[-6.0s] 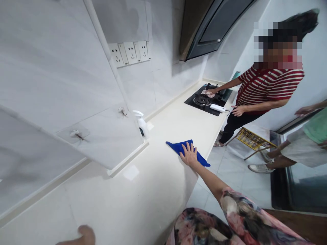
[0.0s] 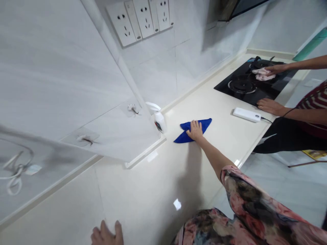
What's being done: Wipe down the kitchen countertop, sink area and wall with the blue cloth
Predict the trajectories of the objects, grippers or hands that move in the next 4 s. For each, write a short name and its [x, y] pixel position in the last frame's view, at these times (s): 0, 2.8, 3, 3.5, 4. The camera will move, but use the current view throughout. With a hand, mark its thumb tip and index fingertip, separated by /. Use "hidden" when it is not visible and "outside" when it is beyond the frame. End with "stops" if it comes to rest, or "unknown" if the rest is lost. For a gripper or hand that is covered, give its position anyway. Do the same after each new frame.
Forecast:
blue cloth: [193, 130] [216, 146] [211, 125] [169, 118] [186, 112]
right hand: [188, 131]/[192, 122] [212, 143]/[213, 135] [208, 122]/[215, 116] [168, 115]/[169, 115] [186, 109]/[186, 106]

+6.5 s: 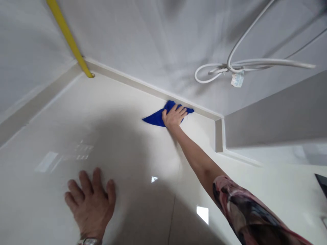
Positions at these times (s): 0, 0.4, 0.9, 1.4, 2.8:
blue cloth: [168, 114] [124, 150] [179, 165] [156, 106] outside
left hand: [111, 183]/[96, 169] [107, 184]/[95, 172] [90, 198]/[98, 182] [113, 186]/[105, 171] [117, 182]/[106, 171]
right hand: [165, 111]/[176, 105] [121, 157]/[116, 140] [177, 163]/[172, 150] [151, 103]/[163, 102] outside

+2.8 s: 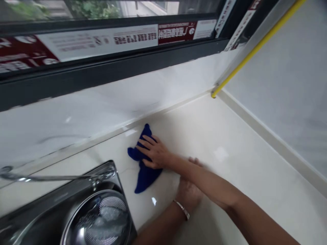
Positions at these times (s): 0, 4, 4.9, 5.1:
blue cloth: [146, 158] [111, 153] [141, 158] [144, 186]
left hand: [197, 174]/[197, 159] [213, 188]/[215, 190] [214, 198]/[218, 187] outside
right hand: [143, 158]/[137, 146] [104, 155]/[99, 153] [139, 162]/[131, 152] [145, 192]/[132, 184]

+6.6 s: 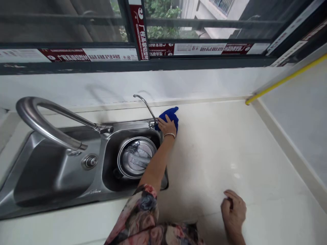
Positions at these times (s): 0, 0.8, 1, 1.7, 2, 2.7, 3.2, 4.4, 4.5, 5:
blue cloth: [168, 120] [175, 153] [178, 183] [208, 155] [231, 136] [284, 178] [283, 240] [306, 208] [314, 211] [319, 211]
left hand: [172, 121]/[165, 116] [177, 162]/[173, 150] [176, 192]/[178, 177] [211, 161]/[213, 150] [237, 142]/[237, 132] [291, 192]/[294, 180] outside outside/[326, 228] outside outside
right hand: [227, 201]/[225, 195] [229, 200]/[225, 194] [229, 200]/[225, 193] outside outside outside outside outside outside outside

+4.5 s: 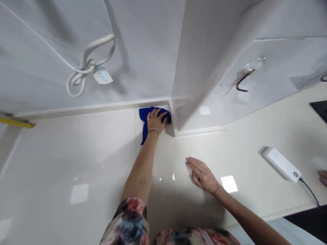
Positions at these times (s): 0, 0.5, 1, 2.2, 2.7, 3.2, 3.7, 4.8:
blue cloth: [153, 120] [154, 114] [122, 119] [159, 178] [157, 140] [154, 115] [159, 144] [126, 208]
left hand: [166, 118]/[165, 113] [165, 108]/[163, 105] [132, 113]/[132, 110] [171, 182]/[168, 167] [168, 139]/[165, 130] [166, 113]/[164, 109] [173, 147]/[171, 136] [146, 197]/[137, 184]
right hand: [195, 172]/[186, 163] [195, 171]/[186, 162] [194, 171]/[185, 165] [194, 170]/[186, 163] [194, 172]/[187, 164] [194, 171]/[187, 162] [194, 171]/[187, 164] [191, 165]/[184, 158]

